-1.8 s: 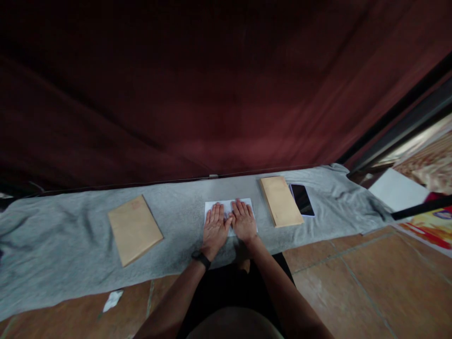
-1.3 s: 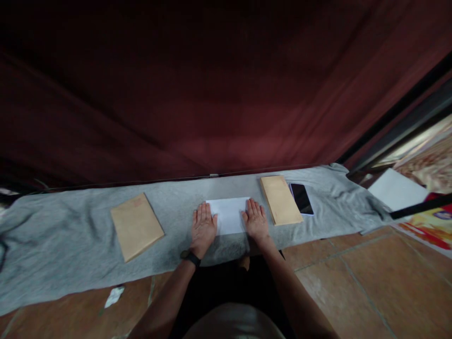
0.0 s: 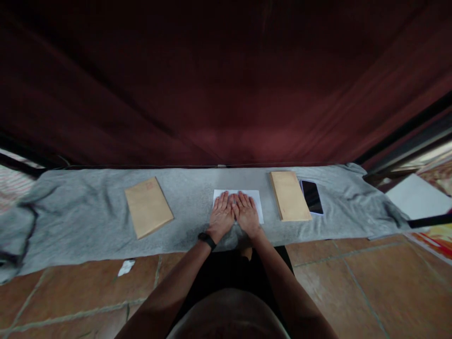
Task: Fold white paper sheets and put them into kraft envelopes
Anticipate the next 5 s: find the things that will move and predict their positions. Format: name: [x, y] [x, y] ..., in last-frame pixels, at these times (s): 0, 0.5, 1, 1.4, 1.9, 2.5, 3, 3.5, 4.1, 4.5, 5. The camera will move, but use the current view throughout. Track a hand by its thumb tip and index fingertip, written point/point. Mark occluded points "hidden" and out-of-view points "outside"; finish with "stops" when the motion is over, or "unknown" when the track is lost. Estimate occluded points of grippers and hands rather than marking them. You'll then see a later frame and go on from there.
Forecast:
folded white paper sheet: [237, 206] [237, 207] [238, 207] [238, 206] [237, 206] [237, 206] [236, 207] [237, 207] [236, 204] [248, 184] [237, 215]
left hand: [232, 209]/[232, 196] [235, 210]/[233, 197] [233, 212]/[229, 198] [228, 213]/[223, 199] [235, 213]/[231, 198] [234, 211]/[231, 197] [232, 211]/[230, 198] [224, 214]/[218, 200] [223, 215]/[217, 200] [215, 212]/[211, 197] [212, 211]/[214, 201]
right hand: [234, 207]/[235, 196] [245, 207]/[247, 195] [250, 208]/[254, 196] unknown

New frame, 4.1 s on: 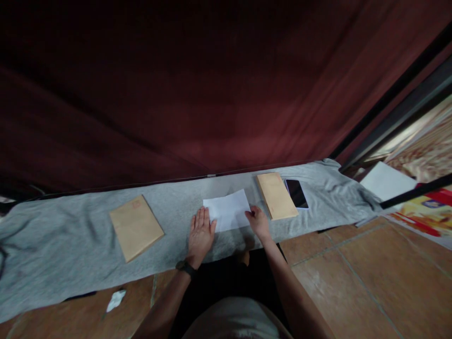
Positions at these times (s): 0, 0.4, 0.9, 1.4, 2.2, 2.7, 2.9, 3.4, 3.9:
folded white paper sheet: [227, 211] [234, 189] [229, 222] [231, 222] [231, 215] [231, 213] stops
left hand: [215, 223]/[208, 209] [207, 221]/[201, 208] [203, 221]/[205, 211] [225, 253]/[229, 236] [215, 233]/[217, 229] [217, 217]/[217, 222] [218, 213]/[217, 219] [218, 207]/[215, 213] [219, 206]/[215, 210]
right hand: [248, 212]/[248, 214] [252, 195]/[248, 194] [243, 244]/[235, 239] [248, 246]/[239, 234] [247, 229]/[248, 235] [246, 217]/[248, 223] [246, 214]/[248, 218] [246, 208]/[250, 211] [247, 207]/[250, 209]

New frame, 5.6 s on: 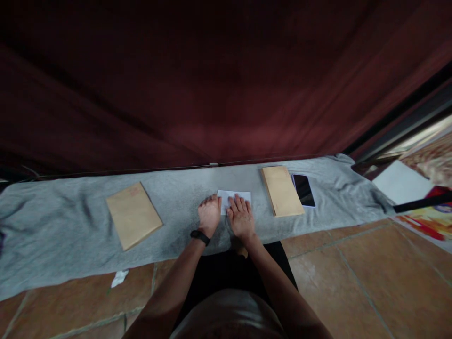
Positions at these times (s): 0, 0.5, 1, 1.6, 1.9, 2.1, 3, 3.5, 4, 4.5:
left hand: [219, 199]/[216, 200] [239, 206]/[237, 195] [237, 210]/[234, 196] [233, 211]/[230, 197] [229, 212]/[223, 198] [228, 212]/[223, 198] [228, 212]/[223, 198] [228, 212]/[222, 198] [245, 214]/[243, 200] [239, 214]/[233, 198]
right hand: [229, 210]/[230, 199] [231, 215]/[231, 201] [236, 212]/[235, 199] [246, 210]/[248, 198] [248, 210]/[250, 198] [248, 210]/[250, 198] [238, 210]/[239, 199] [246, 210]/[248, 198] stops

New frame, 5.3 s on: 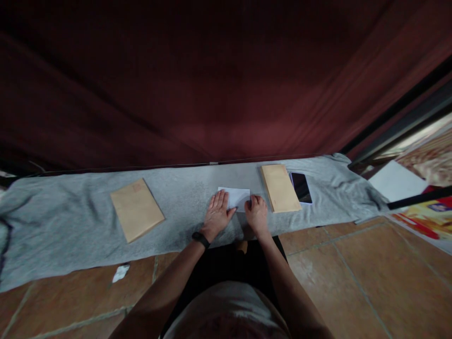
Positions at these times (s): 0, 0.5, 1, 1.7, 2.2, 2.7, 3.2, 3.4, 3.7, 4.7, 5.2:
folded white paper sheet: [234, 200] [234, 200] [234, 199] [233, 198] [234, 199] [234, 198] [231, 185] [228, 193] [232, 200] [237, 202] [237, 200]
left hand: [234, 209]/[227, 194] [233, 210]/[227, 194] [233, 209]/[228, 195] [240, 209]/[241, 195] [235, 209]/[231, 195] [238, 215]/[234, 199] [226, 193]/[234, 193] [224, 197]/[230, 196] [237, 211]/[239, 214] [234, 214]/[236, 199] [234, 213]/[236, 199]
right hand: [248, 203]/[250, 197] [249, 203]/[249, 200] [249, 203]/[247, 203] [249, 204]/[248, 204] [249, 204]/[248, 204] [250, 203]/[248, 199] [249, 199]/[251, 189] [248, 202]/[254, 194] [247, 205]/[251, 195] [233, 206]/[231, 197] [232, 207]/[234, 197]

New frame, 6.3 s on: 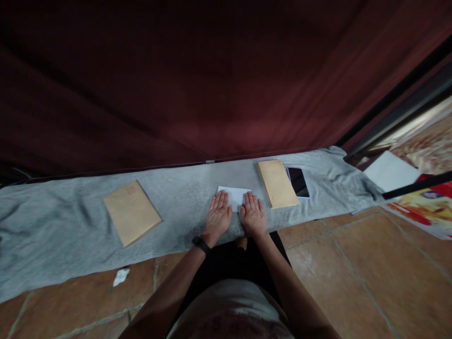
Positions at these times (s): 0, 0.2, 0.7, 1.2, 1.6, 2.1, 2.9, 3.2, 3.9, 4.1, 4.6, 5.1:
left hand: [230, 208]/[228, 194] [239, 206]/[239, 194] [230, 202]/[226, 189] [226, 204]/[224, 191] [224, 209]/[222, 195] [220, 215]/[215, 201] [235, 208]/[234, 195] [235, 208]/[234, 194] [231, 204]/[230, 191] [229, 202]/[227, 190] [221, 206]/[218, 192] [216, 208]/[215, 195]

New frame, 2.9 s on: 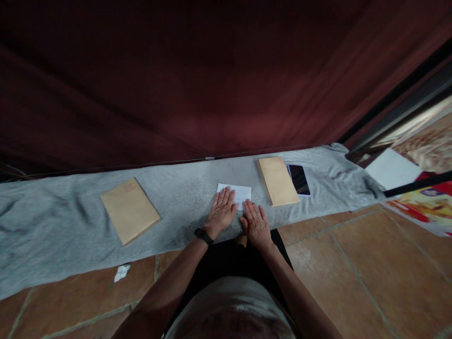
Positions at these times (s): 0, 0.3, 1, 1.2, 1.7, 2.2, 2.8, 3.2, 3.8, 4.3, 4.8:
left hand: [235, 206]/[234, 192] [235, 206]/[234, 191] [231, 201]/[230, 188] [229, 200]/[227, 187] [221, 203]/[218, 190] [216, 206]/[215, 192] [216, 210]/[217, 196] [216, 214]/[216, 199] [214, 218]/[212, 204] [231, 205]/[228, 192] [229, 210]/[228, 196]
right hand: [242, 219]/[243, 204] [241, 213]/[242, 201] [235, 200]/[237, 189] [236, 199]/[238, 188] [244, 200]/[247, 189] [251, 202]/[254, 190] [226, 207]/[227, 195] [237, 206]/[238, 194] [244, 208]/[247, 194] [244, 207]/[246, 194] [240, 211]/[239, 200]

